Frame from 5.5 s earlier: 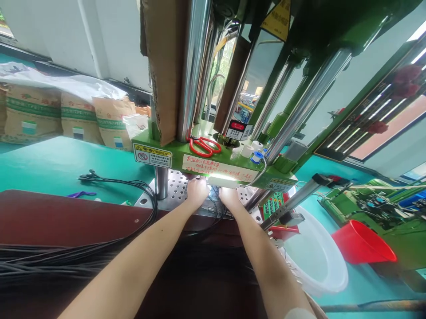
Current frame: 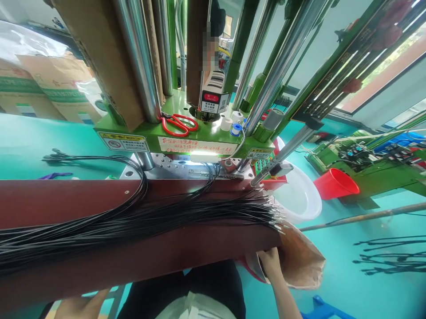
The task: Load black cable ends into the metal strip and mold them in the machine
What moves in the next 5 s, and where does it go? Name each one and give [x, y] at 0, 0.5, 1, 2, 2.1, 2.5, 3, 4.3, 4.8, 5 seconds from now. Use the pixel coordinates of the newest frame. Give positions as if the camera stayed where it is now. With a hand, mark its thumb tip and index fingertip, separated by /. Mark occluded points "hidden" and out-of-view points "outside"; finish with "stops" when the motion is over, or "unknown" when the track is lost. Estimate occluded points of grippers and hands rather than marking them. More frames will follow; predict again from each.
bunch of black cables: hidden hidden hidden [233, 202] [231, 202] [261, 218] [267, 214] [292, 215] [274, 225] [265, 235]
right hand: [256, 245]/[260, 236] [255, 245]/[259, 234] [258, 247]/[259, 236] [233, 249]/[221, 238] [244, 237]/[234, 215] [271, 210]/[255, 208] [276, 210]/[256, 195] [301, 208]/[288, 194] [287, 205]/[269, 192] [265, 219]/[247, 202]

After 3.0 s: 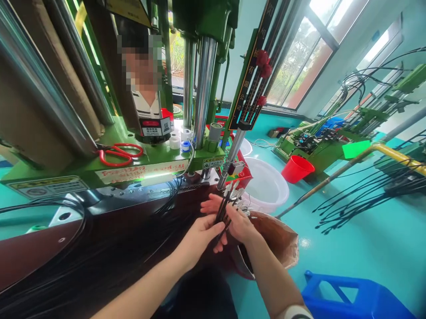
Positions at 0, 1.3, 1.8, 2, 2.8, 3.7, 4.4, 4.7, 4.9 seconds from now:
slotted metal strip: hidden hidden hidden hidden [196, 193] [207, 200] [204, 204] [210, 203] [205, 204]
bunch of black cables: [222, 211] [245, 204] [234, 218] [228, 230] [177, 236] hidden [198, 228] [188, 224] [196, 227]
left hand: [227, 223]/[225, 232] [247, 199]/[245, 209] [237, 219]/[238, 228] [234, 221]/[236, 228] [186, 226]/[187, 234] unknown
right hand: [228, 204]/[210, 197] [251, 196]/[240, 187] [237, 197]/[223, 190] [221, 216]/[206, 206] [207, 201]/[203, 201] [217, 223]/[213, 211] stops

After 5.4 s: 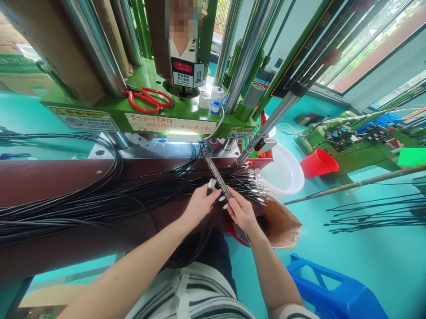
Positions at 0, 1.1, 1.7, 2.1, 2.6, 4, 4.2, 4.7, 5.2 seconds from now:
slotted metal strip: [218, 179] [219, 179] [216, 180] [218, 179] [214, 182] [184, 162] [185, 163] stops
bunch of black cables: [210, 192] [212, 201] [208, 201] [208, 201] [206, 203] [191, 180] [192, 179] stops
left hand: [221, 188]/[215, 194] [208, 177]/[205, 185] [210, 179]/[206, 186] [201, 174]/[196, 188] [207, 179]/[195, 192] [162, 174]/[162, 177] [163, 159]/[161, 164] [162, 161]/[161, 165] [161, 163]/[161, 165]
right hand: [230, 198]/[226, 186] [233, 198]/[228, 187] [231, 200]/[225, 188] [233, 199]/[227, 188] [231, 201]/[224, 191] [208, 163]/[199, 163] [210, 160]/[202, 159] stops

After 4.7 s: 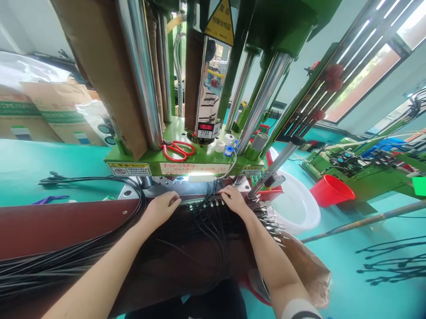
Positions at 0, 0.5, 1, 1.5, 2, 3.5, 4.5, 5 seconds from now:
bunch of black cables: [212, 190] [212, 190] [212, 190] [212, 190] [212, 190] [212, 190] [212, 182] [209, 180]
left hand: [180, 200]/[178, 203] [179, 202]/[179, 204] [179, 202]/[179, 204] [179, 202]/[179, 203] [179, 203]/[179, 203] [178, 201]/[180, 203] [212, 173]/[216, 171] [209, 170]/[214, 167]
right hand: [223, 193]/[218, 194] [223, 193]/[217, 195] [223, 193]/[218, 195] [223, 193]/[218, 195] [223, 193]/[218, 194] [205, 172]/[205, 172] [220, 163]/[219, 161] unknown

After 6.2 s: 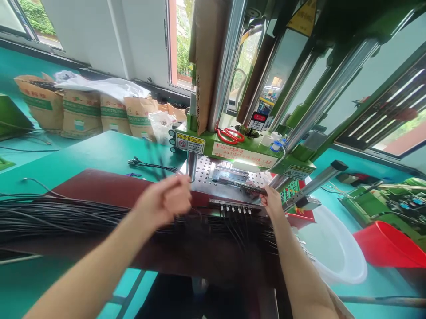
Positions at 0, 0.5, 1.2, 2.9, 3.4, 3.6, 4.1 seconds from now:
slotted metal strip: [248, 188] [239, 197] [232, 198] hidden hidden hidden hidden
bunch of black cables: [164, 179] [135, 156] [165, 164] stops
bunch of black cables: [237, 224] [237, 224] [238, 227] [232, 187] [230, 189] stops
left hand: [183, 176]/[179, 186] [151, 151]/[145, 154] [223, 244]/[224, 243] [228, 177]/[227, 177] [219, 173]/[218, 171] [223, 172]/[221, 169] [223, 175]/[224, 175]
right hand: [264, 185]/[263, 188] [262, 205]/[259, 200] [256, 211]/[250, 209] unknown

